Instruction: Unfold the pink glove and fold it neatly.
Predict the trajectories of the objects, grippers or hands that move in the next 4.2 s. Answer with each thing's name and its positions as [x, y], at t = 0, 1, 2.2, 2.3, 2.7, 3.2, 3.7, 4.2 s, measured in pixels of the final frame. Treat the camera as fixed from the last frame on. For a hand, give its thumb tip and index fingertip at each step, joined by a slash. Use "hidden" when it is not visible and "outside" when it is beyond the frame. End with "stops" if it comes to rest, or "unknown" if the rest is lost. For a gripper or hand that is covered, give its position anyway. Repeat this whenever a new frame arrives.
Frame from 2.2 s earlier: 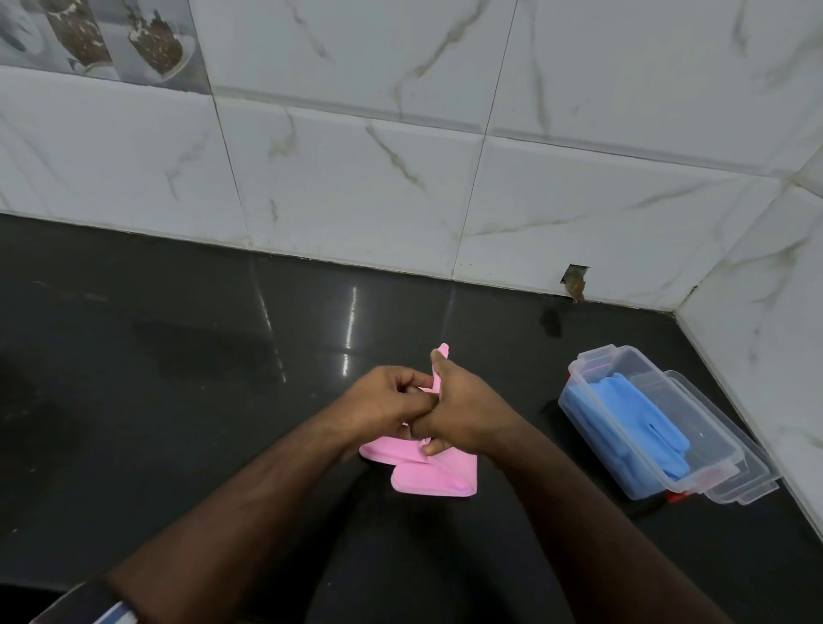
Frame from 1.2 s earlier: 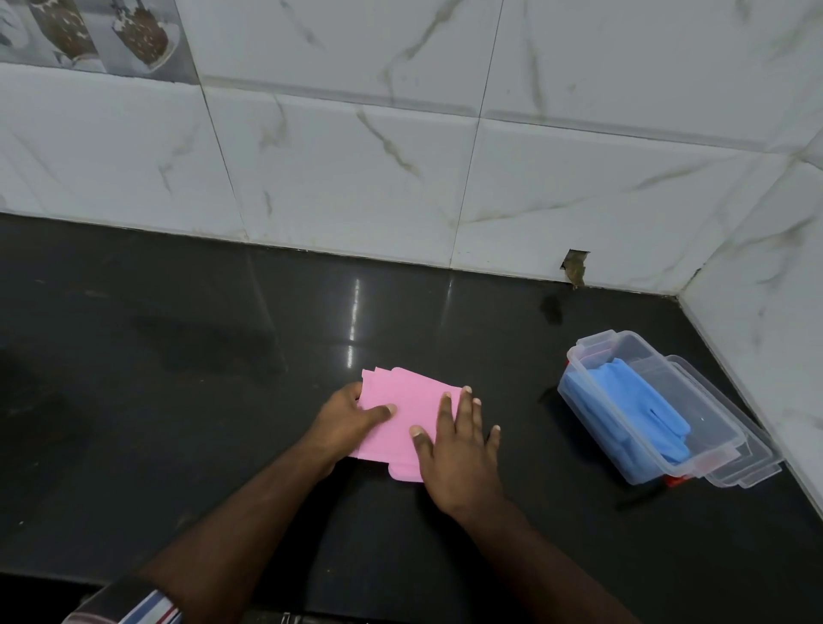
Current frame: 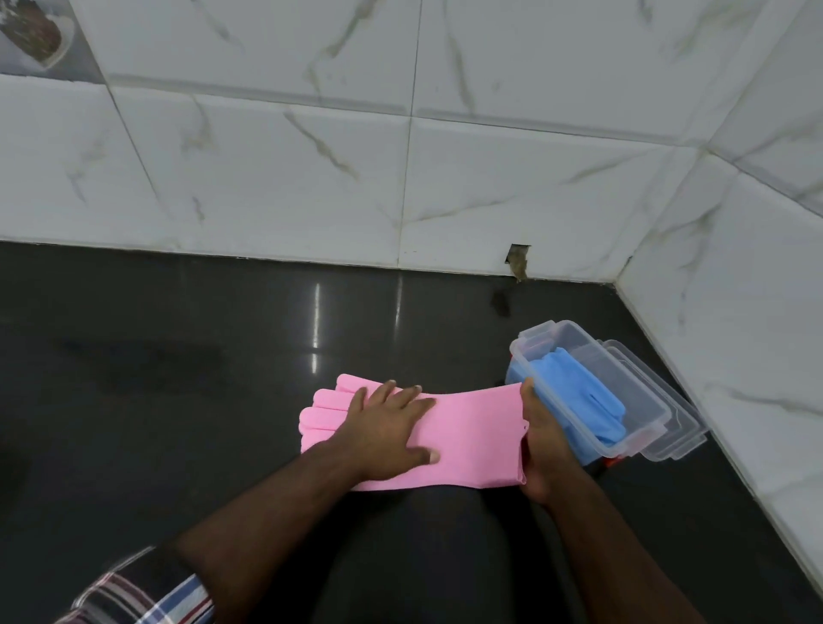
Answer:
pink rubber glove: [431, 436] [430, 442] [395, 441] [400, 441] [404, 440] [401, 435] [351, 432] [318, 452]
left hand: [434, 452]/[432, 397] [412, 484]/[409, 409] [372, 437]/[373, 392] [402, 457]/[403, 401] [407, 471]/[407, 393] [394, 479]/[397, 388] [393, 475]/[390, 400] [359, 376]/[368, 373]
right hand: [505, 391]/[498, 407] [501, 434]/[520, 408] [476, 454]/[493, 390] [478, 462]/[490, 391] [477, 457]/[492, 393] [476, 442]/[481, 369] [356, 432]/[368, 340] [348, 425]/[368, 331]

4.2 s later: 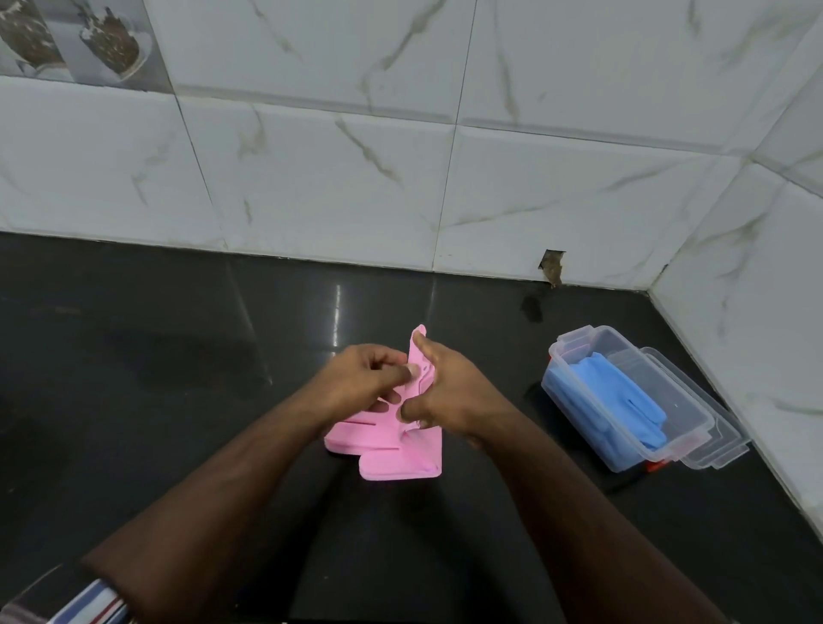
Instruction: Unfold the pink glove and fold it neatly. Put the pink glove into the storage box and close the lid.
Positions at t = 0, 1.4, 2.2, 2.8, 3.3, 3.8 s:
pink rubber glove: [399, 435] [385, 423] [396, 426] [427, 431] stops
clear plastic storage box: [626, 399] [626, 399] [626, 399] [625, 400] [563, 396] [533, 398]
left hand: [411, 371]/[418, 369] [371, 411]/[368, 382] [386, 409]/[368, 364] [578, 405]/[564, 388] [516, 395]/[513, 370] [391, 398]/[401, 359]
right hand: [401, 417]/[417, 329] [394, 418]/[399, 381] [398, 421]/[400, 388] [639, 371]/[645, 355] [571, 386]/[580, 365] [452, 393]/[446, 352]

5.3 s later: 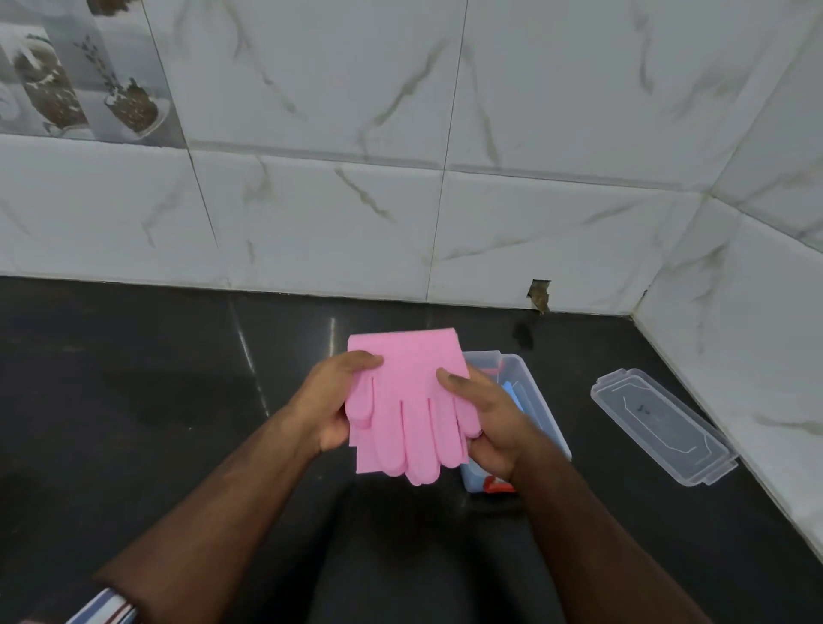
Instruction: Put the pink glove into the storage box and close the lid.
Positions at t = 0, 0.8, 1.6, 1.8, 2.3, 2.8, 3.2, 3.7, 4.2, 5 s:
pink rubber glove: [409, 400] [512, 404] [505, 418] [509, 419] [506, 425] [508, 422] [506, 423] [508, 422] [496, 426] [440, 435]
clear plastic storage box: [517, 405] [517, 405] [517, 405] [517, 405] [517, 405] [517, 405] [517, 405] [521, 423] [505, 426] [453, 445]
left hand: [386, 370]/[392, 367] [473, 387]/[477, 373] [467, 395]/[466, 373] [482, 398]/[487, 389] [471, 421]/[473, 395] [488, 432]/[479, 405] [487, 449]/[480, 404] [480, 386]/[485, 381] [448, 373]/[436, 376] [519, 401]/[520, 385]
right hand: [431, 378]/[424, 367] [523, 390]/[524, 359] [510, 393]/[505, 376] [521, 413]/[506, 384] [522, 432]/[502, 407] [511, 439]/[500, 407] [509, 447]/[497, 417] [533, 402]/[527, 382] [529, 397]/[510, 383] [516, 394]/[513, 390]

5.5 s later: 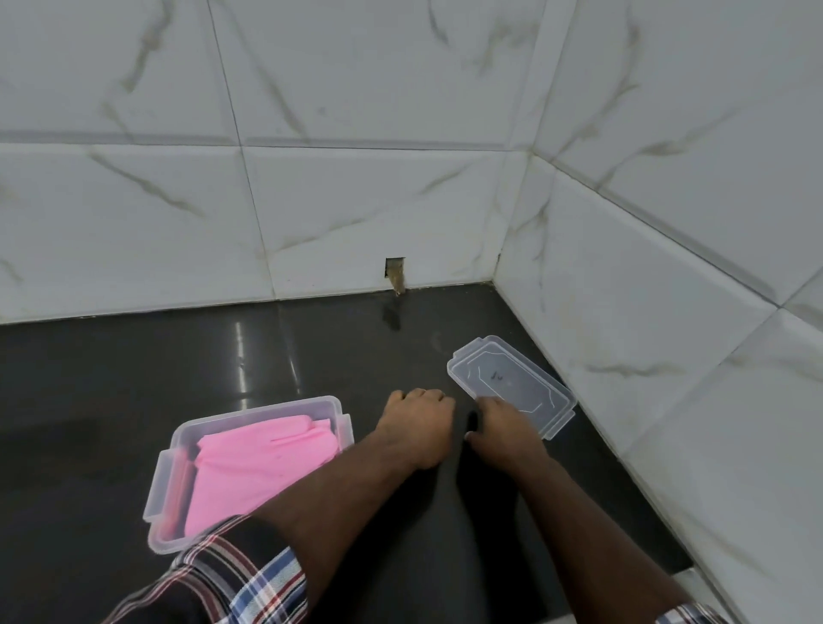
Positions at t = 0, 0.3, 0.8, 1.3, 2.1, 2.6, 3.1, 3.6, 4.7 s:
pink rubber glove: [257, 466] [257, 466] [257, 466] [257, 466] [257, 466] [257, 466] [257, 466] [256, 470] [265, 321]
clear plastic storage box: [247, 473] [247, 473] [247, 473] [247, 473] [247, 473] [247, 473] [247, 473] [256, 477] [266, 330]
clear plastic lid: [512, 385] [462, 391] [431, 402] [415, 367] [267, 436] [265, 462] [256, 466] [264, 463] [270, 322]
left hand: [445, 425]/[444, 409] [425, 400]/[416, 383] [377, 387]/[373, 386] [353, 338]/[349, 358] [176, 419]/[191, 400] [169, 466]/[179, 425] [226, 460]/[235, 414] [235, 500]/[242, 465] [250, 339]/[256, 315]
right hand: [469, 434]/[475, 424] [432, 445]/[426, 433] [473, 421]/[480, 406] [458, 389]/[464, 364] [337, 407]/[328, 403] [326, 425]/[337, 388] [256, 462]/[274, 427] [271, 491]/[281, 476] [273, 340]/[274, 320]

